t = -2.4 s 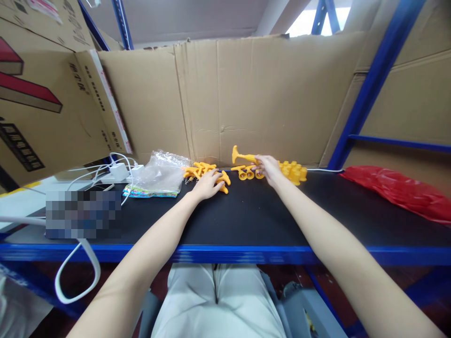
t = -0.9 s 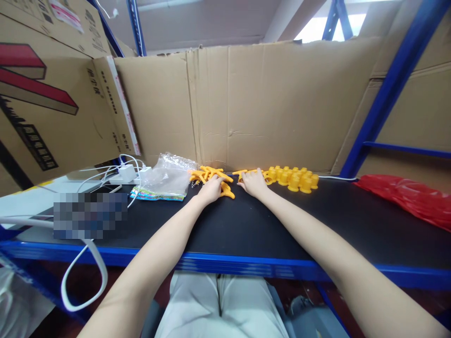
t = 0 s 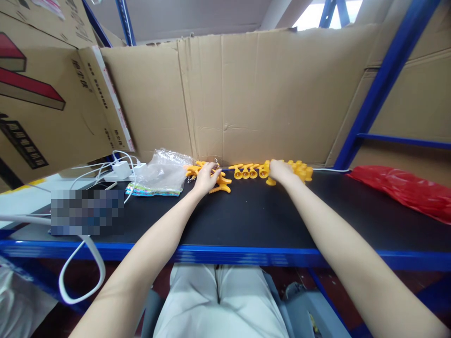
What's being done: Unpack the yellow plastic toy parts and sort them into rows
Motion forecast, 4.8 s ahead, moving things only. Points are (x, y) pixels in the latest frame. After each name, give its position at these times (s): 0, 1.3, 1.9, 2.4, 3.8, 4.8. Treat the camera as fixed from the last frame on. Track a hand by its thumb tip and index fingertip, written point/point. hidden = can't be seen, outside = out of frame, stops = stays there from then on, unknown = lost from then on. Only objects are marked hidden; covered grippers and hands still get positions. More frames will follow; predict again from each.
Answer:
yellow T-handle with metal spiral: (214, 171) (215, 169) (221, 179) (220, 179) stops
yellow bell-shaped plastic sleeve: hidden (252, 183) (249, 181) (247, 180) (239, 176) (238, 176)
left hand: (220, 170)/(220, 170) (213, 172)/(215, 169) (218, 181)/(217, 179) (216, 180)/(215, 178) (220, 180)/(221, 174) (221, 181)/(221, 174)

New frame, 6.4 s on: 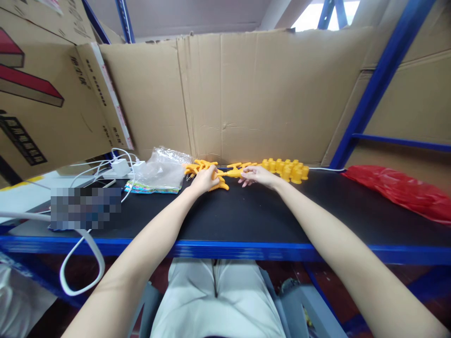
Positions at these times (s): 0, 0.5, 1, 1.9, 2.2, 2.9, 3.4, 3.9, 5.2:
yellow T-handle with metal spiral: (220, 174) (220, 174) (220, 174) (220, 175) (221, 174) (221, 174) (220, 174) (220, 175) (228, 164)
left hand: (217, 180)/(217, 172) (218, 180)/(217, 172) (218, 179)/(218, 172) (218, 180)/(218, 173) (219, 180)/(219, 173) (219, 180)/(218, 172) (217, 180)/(217, 172) (217, 180)/(217, 172) (219, 182)/(223, 182)
right hand: (239, 174)/(239, 174) (239, 176)/(238, 171) (238, 175)/(238, 173) (238, 173)/(239, 177) (238, 166)/(241, 180) (240, 165)/(239, 180) (238, 178)/(237, 173) (237, 178)/(236, 173) (231, 167)/(229, 165)

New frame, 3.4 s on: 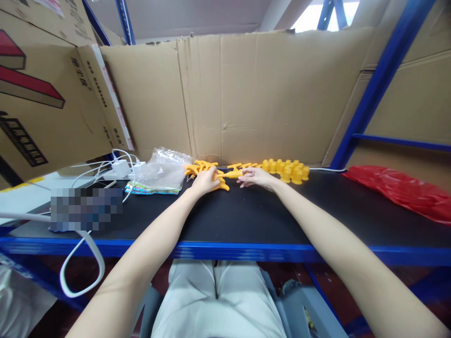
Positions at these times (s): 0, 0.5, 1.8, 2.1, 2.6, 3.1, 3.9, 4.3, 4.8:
yellow T-handle with metal spiral: (221, 175) (221, 175) (228, 165) stops
yellow bell-shaped plastic sleeve: hidden hidden hidden hidden hidden (285, 176) (286, 177) (285, 178) (257, 179)
left hand: (218, 181)/(218, 173) (217, 181)/(217, 173) (220, 183)/(224, 182) (221, 184)/(224, 185) (221, 188)/(225, 184) (220, 188)/(225, 184) (213, 190)/(222, 190) (219, 188)/(222, 187) (218, 182)/(219, 180)
right hand: (238, 179)/(237, 173) (237, 179)/(237, 173) (231, 168)/(229, 166) (226, 171)/(227, 171) (228, 173)/(227, 171) (231, 174)/(227, 169) (290, 173)/(292, 168) (285, 176)/(286, 171) (254, 183)/(259, 179)

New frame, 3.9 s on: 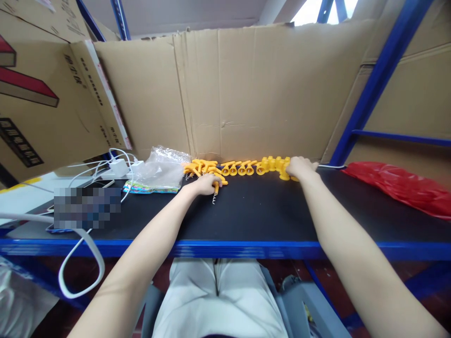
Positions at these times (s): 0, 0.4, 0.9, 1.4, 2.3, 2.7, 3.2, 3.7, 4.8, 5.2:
yellow T-handle with metal spiral: (216, 187) (221, 187) (219, 177) (219, 176) stops
yellow bell-shaped plastic sleeve: (285, 174) (284, 175) (257, 177) (248, 175) (239, 175) stops
left hand: (212, 188)/(221, 189) (218, 187)/(221, 186) (217, 180)/(218, 178) (217, 181)/(217, 178) (219, 180)/(219, 180) (218, 180)/(219, 178) (218, 179)/(218, 175) stops
right hand: (289, 170)/(291, 165) (284, 173)/(285, 168) (253, 180)/(258, 177) (249, 181)/(247, 176) (239, 178)/(233, 172) (239, 179)/(233, 170) (241, 169)/(241, 175) (241, 169)/(244, 175) (241, 167)/(244, 178) (241, 173)/(241, 171)

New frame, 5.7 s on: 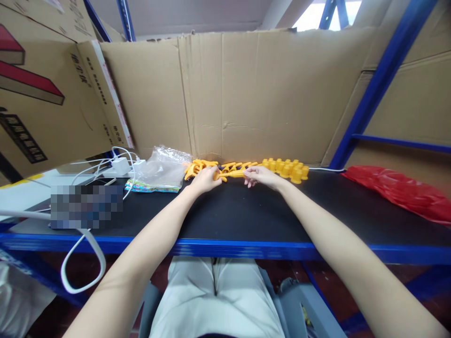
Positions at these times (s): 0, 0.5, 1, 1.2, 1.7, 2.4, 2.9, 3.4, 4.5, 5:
yellow T-handle with metal spiral: (223, 175) (223, 175) (223, 175) (223, 175) (223, 176) (222, 176) (222, 174) (237, 156) (238, 162) (238, 162)
yellow bell-shaped plastic sleeve: (238, 174) (238, 173) (238, 174) (238, 174) (238, 174) (238, 175) (238, 171) (254, 158) hidden (240, 169)
right hand: (241, 173)/(244, 177) (242, 176)/(241, 171) (241, 174)/(242, 174) (241, 176)/(241, 171) (241, 176)/(242, 173) (240, 173)/(242, 176) (244, 167)/(242, 169) (256, 158)/(261, 158) (238, 169)/(236, 164) (238, 175)/(237, 167)

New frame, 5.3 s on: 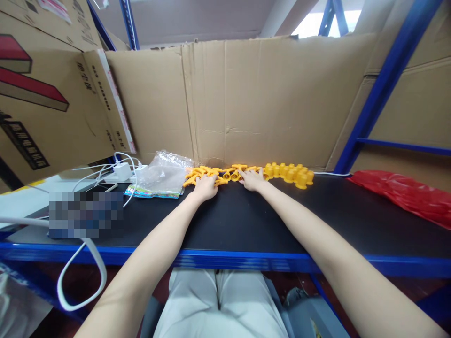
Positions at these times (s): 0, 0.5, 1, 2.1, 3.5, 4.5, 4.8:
yellow T-handle with metal spiral: (219, 181) (214, 172) (208, 171) (212, 177) (224, 180) stops
yellow bell-shaped plastic sleeve: hidden (272, 174) (276, 181) (244, 182) (240, 180) stops
left hand: (216, 186)/(217, 181) (214, 176)/(214, 167) (212, 168)/(211, 164) (212, 171)/(208, 165) (222, 183)/(221, 178) stops
right hand: (240, 180)/(239, 171) (273, 172)/(267, 166) (268, 174)/(272, 172) (244, 188)/(244, 183) (244, 178)/(242, 178) (243, 173)/(247, 184) (243, 170)/(243, 185)

